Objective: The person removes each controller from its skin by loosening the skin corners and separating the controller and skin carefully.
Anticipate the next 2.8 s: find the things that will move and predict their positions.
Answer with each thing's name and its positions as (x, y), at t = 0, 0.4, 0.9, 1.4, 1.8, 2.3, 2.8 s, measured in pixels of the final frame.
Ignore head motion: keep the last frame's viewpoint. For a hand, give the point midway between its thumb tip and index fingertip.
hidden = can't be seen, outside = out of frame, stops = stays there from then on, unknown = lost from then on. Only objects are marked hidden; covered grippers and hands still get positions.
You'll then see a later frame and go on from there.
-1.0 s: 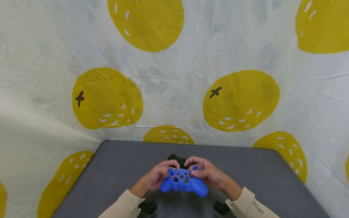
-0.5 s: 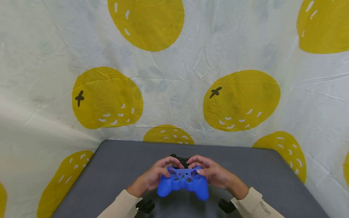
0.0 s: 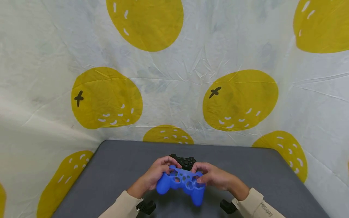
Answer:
blue silicone controller skin: (182, 182) (182, 176) (186, 175) (194, 169) (203, 168) (212, 166) hidden
left hand: (177, 170) (175, 166) (177, 166) (184, 162) (192, 161) (202, 160) unknown
right hand: (197, 180) (197, 176) (201, 173) (209, 167) (218, 166) (226, 162) unknown

